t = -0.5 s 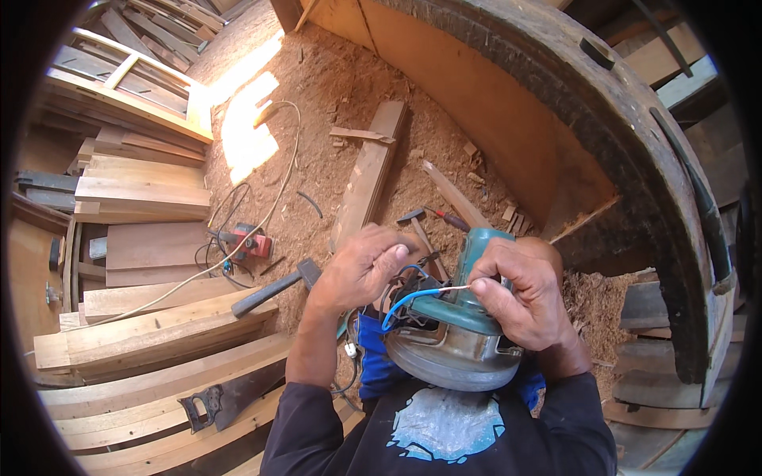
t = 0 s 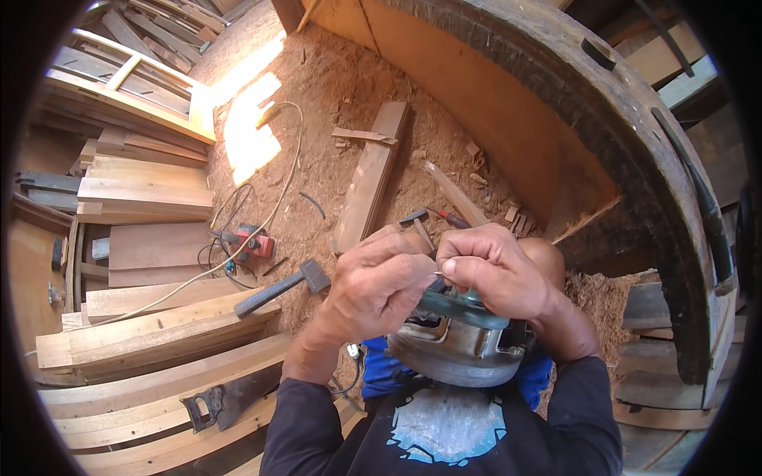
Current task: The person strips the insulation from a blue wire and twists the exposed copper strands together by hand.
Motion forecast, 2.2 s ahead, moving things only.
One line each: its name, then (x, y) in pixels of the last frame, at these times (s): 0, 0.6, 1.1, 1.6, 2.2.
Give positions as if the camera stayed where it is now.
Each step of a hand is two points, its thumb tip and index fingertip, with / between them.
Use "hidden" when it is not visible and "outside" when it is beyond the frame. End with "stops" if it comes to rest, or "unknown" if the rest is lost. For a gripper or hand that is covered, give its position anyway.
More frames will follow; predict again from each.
blue wire with exposed copper end: (438, 275) (425, 264) (433, 276) (423, 267) (427, 278)
left hand: (428, 274)/(429, 267) (410, 260)/(409, 262) (426, 273)/(426, 272) (414, 272)/(409, 269) (426, 274)/(419, 269)
right hand: (446, 269)/(447, 281) (445, 271)/(444, 248) (442, 273)/(435, 280) (438, 272)/(438, 257) (437, 268)/(418, 281)

